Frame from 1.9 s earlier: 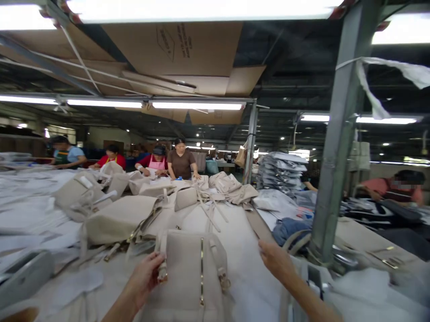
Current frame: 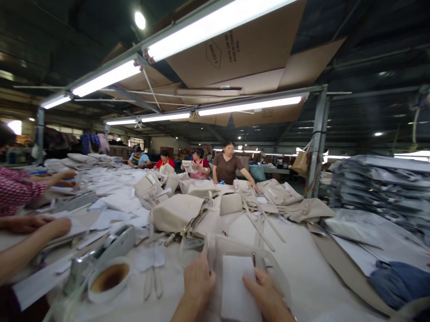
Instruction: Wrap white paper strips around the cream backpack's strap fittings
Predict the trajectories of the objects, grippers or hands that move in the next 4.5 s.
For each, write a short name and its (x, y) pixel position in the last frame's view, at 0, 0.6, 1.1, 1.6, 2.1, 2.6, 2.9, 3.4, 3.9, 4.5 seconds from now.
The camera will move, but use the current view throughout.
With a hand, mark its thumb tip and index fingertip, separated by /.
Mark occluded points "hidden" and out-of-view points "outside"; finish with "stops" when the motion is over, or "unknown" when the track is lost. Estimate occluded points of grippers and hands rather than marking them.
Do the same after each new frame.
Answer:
cream backpack with gold zipper: (242, 282) (233, 275) stops
white paper sheet: (239, 286) (212, 261) (212, 272) (212, 275) (213, 278) (211, 276) (207, 277) (206, 280) (204, 274) (209, 264)
left hand: (208, 272)/(210, 267) (209, 269)/(203, 266) (213, 268)/(213, 272) (214, 279)/(214, 270) (217, 273)/(216, 273) (212, 270)/(212, 267) (216, 273)/(214, 269) (211, 265)/(212, 271) (212, 265)/(212, 264) (208, 276)/(211, 259)
right hand: (243, 277)/(241, 279) (212, 262)/(207, 263) unknown

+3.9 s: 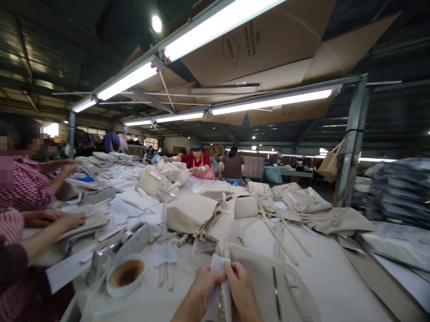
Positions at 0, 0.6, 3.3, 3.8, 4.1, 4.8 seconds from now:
white paper sheet: (220, 282) (224, 271) (226, 288) (225, 281) (224, 286) (225, 291)
left hand: (229, 272)/(228, 271) (223, 284)/(226, 265) (231, 269)/(230, 278) (229, 265)/(231, 280) (222, 257)/(229, 278) (224, 261)/(229, 282)

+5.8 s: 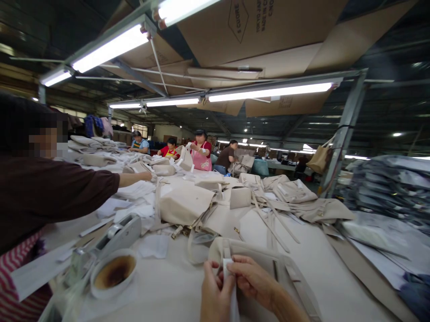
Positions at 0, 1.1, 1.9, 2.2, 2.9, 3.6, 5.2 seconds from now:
white paper sheet: (229, 282) (237, 294) (224, 302) (225, 302) (235, 294) (229, 294) (226, 296)
left hand: (231, 269)/(219, 268) (223, 270)/(221, 279) (224, 271)/(223, 276) (228, 269)/(227, 272) (240, 283)/(232, 294) (239, 285)/(233, 293) (224, 301)/(227, 290)
right hand: (225, 265)/(226, 268) (228, 268)/(224, 271) (223, 274)/(225, 283) (226, 258)/(224, 274) (236, 260)/(234, 281) (230, 310)/(237, 303) (234, 310)/(228, 295)

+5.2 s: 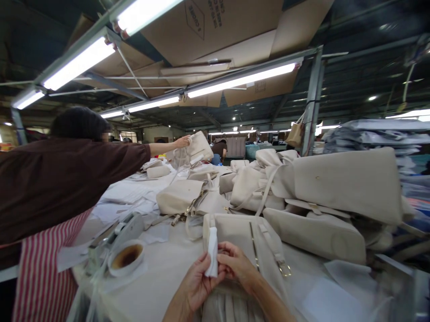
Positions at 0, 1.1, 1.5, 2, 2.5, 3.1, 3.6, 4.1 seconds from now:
piece of clear tape: hidden hidden outside outside (219, 273) (213, 268) (217, 267) (208, 267)
right hand: (216, 257)/(214, 251) (348, 271)/(338, 274) outside outside (224, 279)/(231, 285) (218, 270)/(222, 274) (221, 271)/(222, 279) (211, 270)/(212, 272)

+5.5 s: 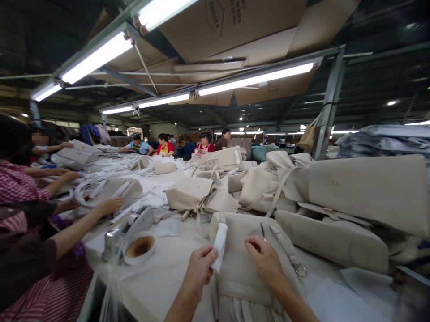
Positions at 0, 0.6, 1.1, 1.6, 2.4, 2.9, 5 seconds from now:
white paper sheet: (219, 247) (222, 246) (221, 247) (218, 250) (221, 250) (221, 254) (224, 258)
white paper sheet: (343, 304) (343, 304) (343, 304) (343, 304) (343, 304) (343, 304) (295, 298)
left hand: (220, 249)/(220, 252) (223, 250)/(219, 248) (218, 257)/(212, 261) (214, 260)/(204, 255) (218, 268)/(223, 261) (202, 261)/(203, 257) (301, 267)/(286, 264)
right hand: (242, 244)/(243, 250) (219, 253)/(216, 255) (221, 251)/(217, 254) (215, 254)/(211, 255) (218, 257)/(212, 255) (216, 278)/(212, 270) (310, 306)/(302, 294)

